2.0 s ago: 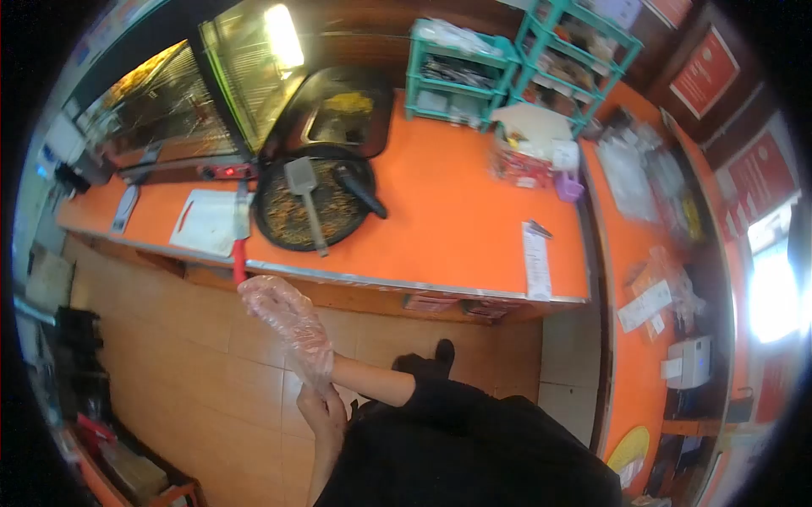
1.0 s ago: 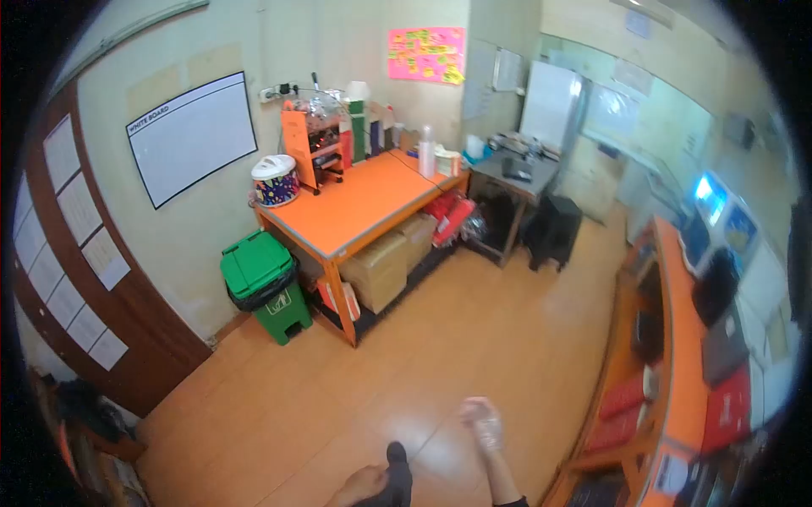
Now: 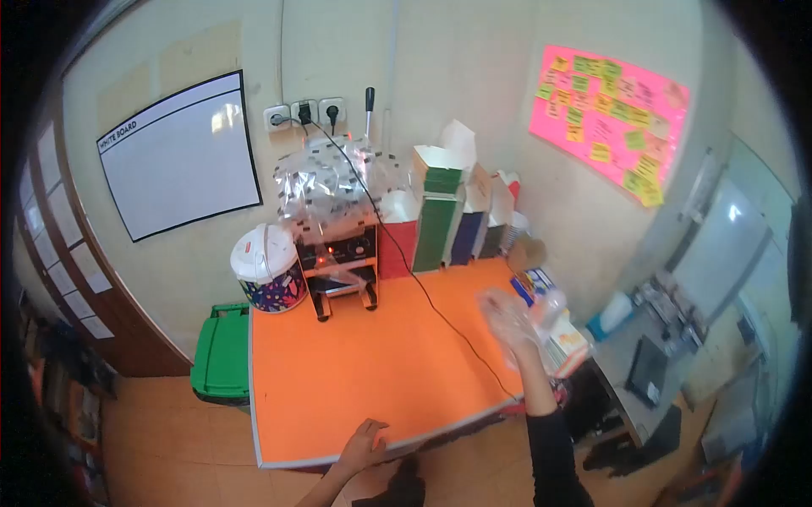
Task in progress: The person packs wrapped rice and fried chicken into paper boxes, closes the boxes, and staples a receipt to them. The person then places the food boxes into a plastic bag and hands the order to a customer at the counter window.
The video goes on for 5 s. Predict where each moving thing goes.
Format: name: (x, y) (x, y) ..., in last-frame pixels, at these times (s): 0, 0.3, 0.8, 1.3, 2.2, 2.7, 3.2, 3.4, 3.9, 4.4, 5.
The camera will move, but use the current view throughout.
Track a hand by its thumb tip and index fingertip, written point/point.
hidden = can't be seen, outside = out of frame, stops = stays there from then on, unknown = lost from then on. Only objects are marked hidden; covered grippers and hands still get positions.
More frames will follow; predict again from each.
red and white paper box: hidden hidden (407, 232) (406, 229) (586, 295) hidden hidden hidden hidden hidden hidden
left hand: (383, 440)/(386, 426) (413, 344)/(411, 323) (407, 246)/(392, 219) (405, 251)/(393, 225) (563, 318)/(569, 220) unknown
right hand: (487, 303)/(483, 300) (403, 226)/(401, 228) (392, 223)/(394, 223) (394, 215)/(392, 213) (638, 356)/(630, 339) unknown

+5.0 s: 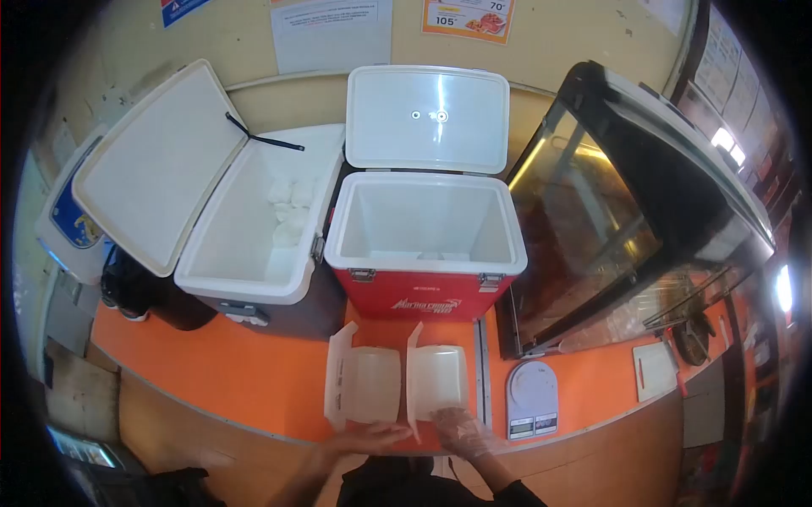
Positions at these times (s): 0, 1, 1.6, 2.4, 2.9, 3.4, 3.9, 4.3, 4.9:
rice in plain wrapper: hidden (430, 293) (433, 292) (426, 291) (418, 274) (369, 249) (380, 404) (385, 409) (379, 407)
rice in red-printed wrapper: hidden (461, 280) (461, 280) (461, 280) (461, 280) (461, 280) (461, 280) (461, 280) (479, 311)
left hand: (410, 435)/(409, 424) (412, 276)/(416, 277) (444, 293)/(421, 282) (447, 285)/(423, 283) (437, 270)/(416, 269) (377, 221)/(385, 234) (398, 396)/(376, 380) (404, 405)/(383, 399) (396, 362)/(386, 364)
right hand: (441, 427)/(437, 418) (495, 404)/(496, 402) (493, 412)/(493, 410) (481, 370)/(478, 371) (474, 353)/(471, 357) (454, 356)/(453, 356) (456, 346)/(454, 349) (436, 193)/(445, 200) (475, 275)/(474, 272)

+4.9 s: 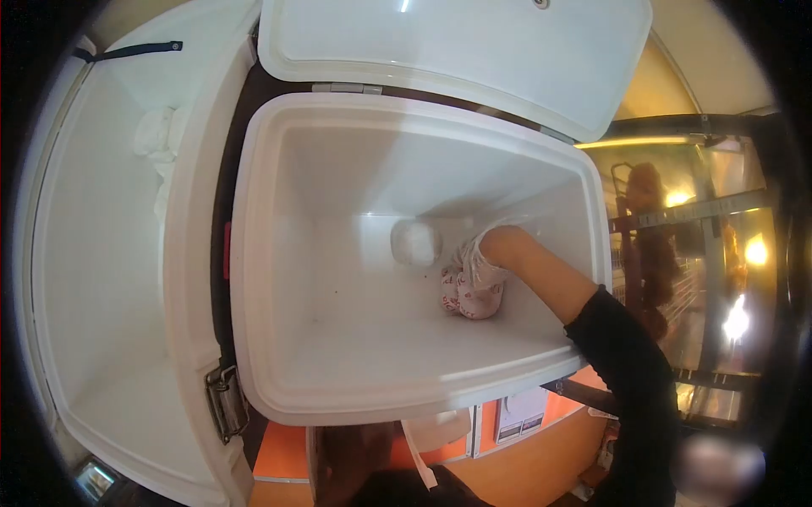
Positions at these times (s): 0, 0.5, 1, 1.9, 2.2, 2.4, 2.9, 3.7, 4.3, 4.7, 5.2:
red and white paper box: (436, 433) (436, 433) (429, 410) (526, 493) (598, 469) (625, 441) (646, 404) (614, 410) (580, 450) (565, 456) (564, 445)
rice in red-printed wrapper: (472, 293) (567, 300) (490, 373) (445, 407) (445, 407) (445, 407) (445, 407) (620, 415) (579, 464) (555, 475) (556, 462)
sliding glass warmer door: hidden hidden hidden (643, 297) (643, 297) (643, 297) (643, 297) (643, 297) (643, 297) (653, 309) (688, 313)
spare clear plastic glove: hidden hidden hidden (662, 418) (662, 418) (662, 418) (662, 418) (662, 418) (662, 418) (664, 414) (685, 363)
left hand: (389, 432)/(371, 421) (415, 486)/(406, 480) (448, 439)/(418, 438) outside/(507, 504) (575, 482)/(579, 466) (610, 443)/(612, 434) (642, 404)/(636, 396) (629, 414)/(605, 421) (589, 462)/(561, 472) (563, 468)/(542, 481) (567, 459)/(536, 468)
right hand: (487, 266)/(480, 252) (578, 481)/(594, 410) (432, 447)/(426, 436) (594, 499)/(596, 493) (634, 460)/(637, 448) (655, 430)/(652, 423) (672, 394)/(663, 393) (687, 357)/(683, 357) (652, 450)/(646, 449) (647, 426)/(650, 423) (677, 373)/(681, 373)

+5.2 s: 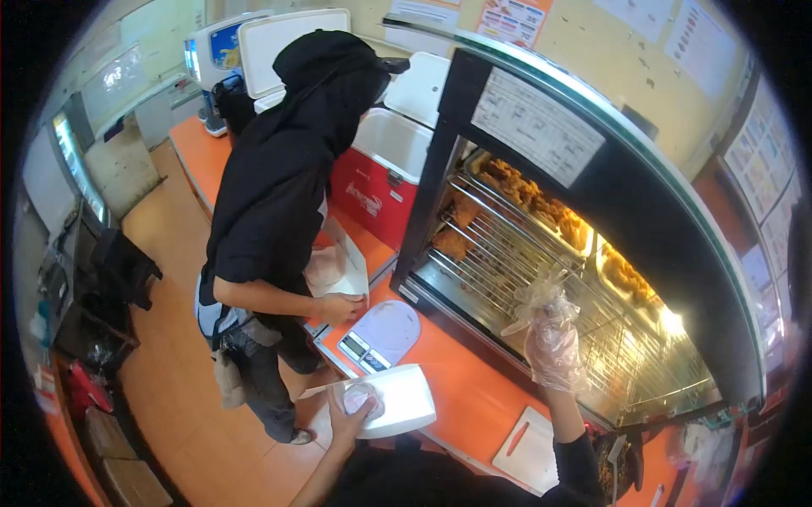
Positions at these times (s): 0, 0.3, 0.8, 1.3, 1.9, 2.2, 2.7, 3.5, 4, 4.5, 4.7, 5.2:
red and white paper box: (384, 402) (390, 397) (374, 397) (377, 411) (362, 415) (375, 415) (368, 415) (410, 387) (420, 383) (453, 357) (436, 389) (434, 392)
rice in red-printed wrapper: (362, 401) (369, 395) (355, 405) (352, 417) (345, 428) (349, 423) (349, 427) (392, 407) (411, 396) (422, 397) (426, 397) (436, 398)
fried chicken piece: hidden hidden hidden hidden hidden (526, 220) (518, 217) (480, 324) (448, 364) (452, 392) (454, 402) (454, 402)
sliding glass warmer door: (596, 330) (604, 340) (617, 339) stops
spare clear plastic glove: (542, 302) (549, 326) (520, 415) (514, 261) hidden hidden hidden (513, 352) hidden hidden hidden (551, 441)
left hand: (372, 402)/(342, 385) (382, 396)/(341, 379) (366, 399)/(332, 388) (361, 410)/(324, 404) (351, 418)/(317, 418) (356, 415)/(320, 414) (353, 418)/(320, 419) (400, 402)/(376, 391) (436, 398)/(410, 376) (477, 401)/(465, 377) (455, 398)/(444, 376) (422, 395)/(404, 371)
right hand: (537, 326)/(533, 309) (543, 352)/(542, 339) (496, 433)/(498, 410) (496, 243)/(508, 240) (538, 212)/(536, 209) (537, 218)/(539, 213) (520, 210)/(521, 207) (484, 341)/(492, 319) (469, 376)/(476, 354) (486, 403)/(489, 400) (529, 426)/(531, 426) (549, 431)/(564, 430)

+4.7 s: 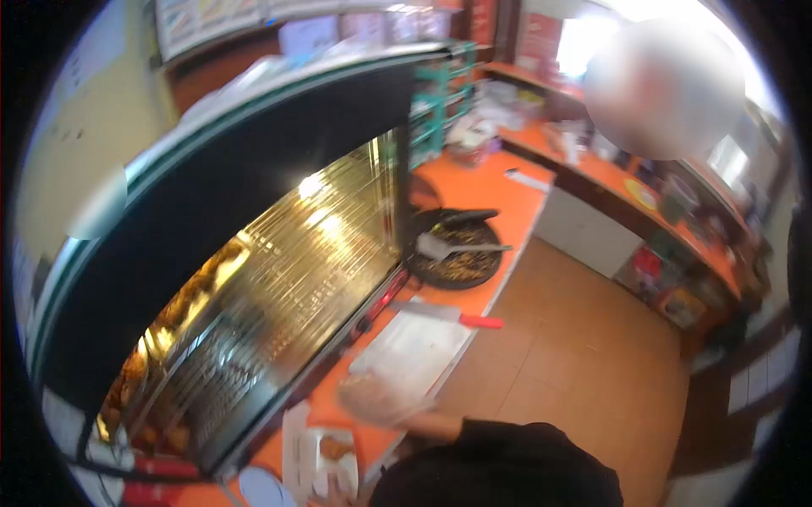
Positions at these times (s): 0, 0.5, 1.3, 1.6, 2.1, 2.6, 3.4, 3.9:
red and white paper box: (324, 459) (329, 458) (316, 470) (307, 478) (307, 478) (307, 478) (326, 455) (447, 383)
sliding glass warmer door: (311, 247) (311, 247) (311, 247) (300, 259) (229, 340) (197, 392) (194, 362) (194, 362)
spare clear plastic glove: hidden (382, 365) (213, 463) (182, 446) (147, 453) (147, 484) (148, 474) (148, 474)
left hand: (327, 453)/(307, 456) (324, 481)/(304, 489) (248, 465)/(243, 459) (192, 456)/(190, 454) (146, 474)/(143, 475) outside (306, 479)/(301, 475) (429, 396)/(405, 387)
right hand: (351, 402)/(352, 399) (373, 361)/(376, 341) (260, 473)/(241, 463) (256, 380)/(246, 371) (205, 435)/(192, 427) (171, 476)/(164, 473) (328, 425)/(328, 420) (475, 365)/(467, 364)

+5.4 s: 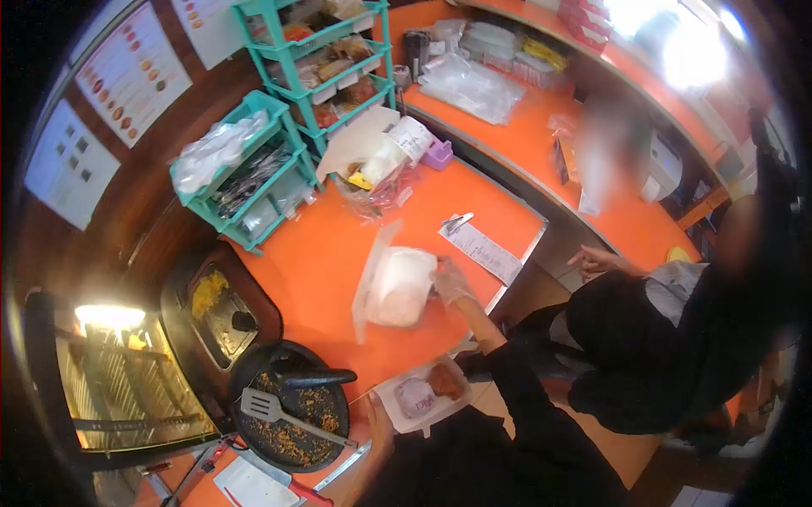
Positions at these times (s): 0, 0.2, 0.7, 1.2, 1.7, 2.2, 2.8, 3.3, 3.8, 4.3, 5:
red and white paper box: (396, 285) (367, 284) (346, 278) stops
red and white paper box: (422, 393) (413, 377) (397, 328) (402, 317) stops
fried chicken piece: (444, 382) (444, 382) (444, 382) (415, 307) stops
left hand: (373, 395)/(378, 389) (369, 380)/(374, 374) (358, 347)/(363, 337) (423, 357)/(418, 356) (453, 360)/(450, 363) (425, 332)/(409, 308) (317, 402)/(281, 398) (229, 392)/(227, 397) (281, 404)/(292, 415) (250, 401)/(255, 400) (247, 400)/(251, 401)
right hand: (431, 273)/(433, 257) (402, 282)/(398, 271) (438, 211)/(437, 226) (411, 297)/(409, 282) (399, 292)/(400, 273) (357, 235)/(367, 188) (297, 352)/(275, 301) (339, 350)/(323, 353) (371, 90)/(371, 87) (373, 125)/(372, 114) (376, 146)/(379, 145)

